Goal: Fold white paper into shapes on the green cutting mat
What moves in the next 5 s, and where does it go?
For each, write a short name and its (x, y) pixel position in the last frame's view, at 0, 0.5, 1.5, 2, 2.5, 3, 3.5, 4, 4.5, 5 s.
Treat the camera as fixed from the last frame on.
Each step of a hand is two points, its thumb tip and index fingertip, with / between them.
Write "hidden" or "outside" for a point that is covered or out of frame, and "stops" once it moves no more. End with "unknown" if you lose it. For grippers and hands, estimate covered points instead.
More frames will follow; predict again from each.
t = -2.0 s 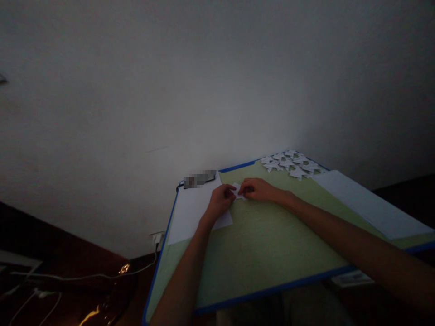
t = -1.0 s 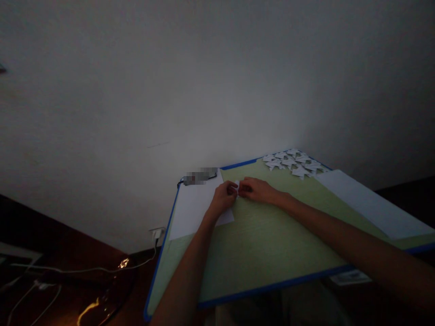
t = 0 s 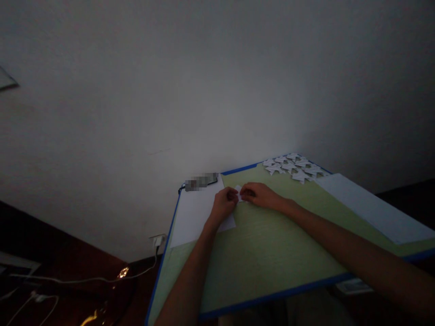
small folded white paper: (239, 193) (238, 192) (241, 187) (242, 184) (242, 185) (243, 187) (245, 184) (246, 190) (247, 188) (245, 190)
left hand: (235, 200)/(238, 194) (235, 199)/(232, 189) (238, 195)/(233, 186) (242, 189)/(237, 192) (242, 190)/(239, 194) (243, 191)/(240, 193) (238, 187)/(235, 190) (238, 188)/(235, 190) (241, 189)/(239, 192) (239, 190)/(237, 196)
right hand: (243, 198)/(241, 196) (242, 198)/(243, 188) (244, 195)/(240, 181) (242, 188)/(243, 184) (241, 189)/(244, 191) (240, 192)/(241, 188) (242, 185)/(243, 183) (242, 189)/(243, 187) stops

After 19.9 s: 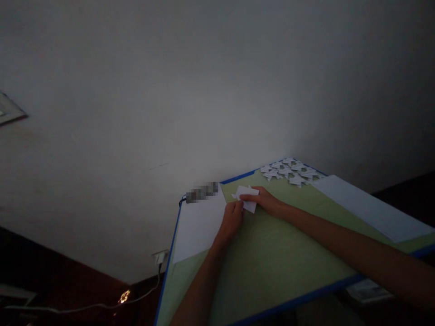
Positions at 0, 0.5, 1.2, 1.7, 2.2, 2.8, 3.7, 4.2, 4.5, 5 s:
left hand: (242, 201)/(243, 213) (237, 192)/(237, 208) (241, 196)/(238, 208) (240, 196)/(238, 207) (242, 197)/(239, 207) (242, 198)/(240, 208) (237, 199)/(235, 204) (236, 198)/(234, 206) (236, 199)/(235, 205) (237, 207)/(242, 206)
right hand: (240, 198)/(243, 197) (242, 197)/(243, 196) (242, 200)/(242, 200) (242, 198)/(239, 195) (242, 198)/(239, 194) (242, 198)/(239, 194) (249, 197)/(241, 186) (244, 205)/(240, 204) (245, 207)/(242, 206) (247, 210)/(245, 207)

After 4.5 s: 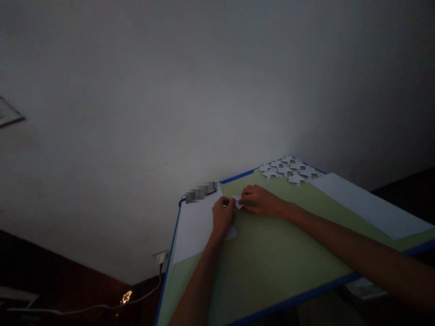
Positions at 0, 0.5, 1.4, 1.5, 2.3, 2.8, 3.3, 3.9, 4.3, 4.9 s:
small folded white paper: (239, 202) (241, 200) (240, 198) (241, 197) (246, 201) (253, 203) (241, 190) (232, 187) stops
left hand: (235, 198)/(234, 205) (236, 206)/(241, 206) (241, 203)/(240, 205) (242, 205)/(240, 206) (240, 204)/(240, 205) (245, 206)/(245, 207) (237, 193)/(231, 189) (230, 190)/(226, 190) stops
right hand: (244, 206)/(240, 206) (246, 210)/(244, 207) (242, 207)/(241, 208) (243, 208)/(242, 208) (245, 198)/(241, 192) (248, 202)/(240, 192) (245, 190)/(241, 180) (240, 192)/(240, 189) (240, 193)/(243, 191) (241, 194)/(242, 193)

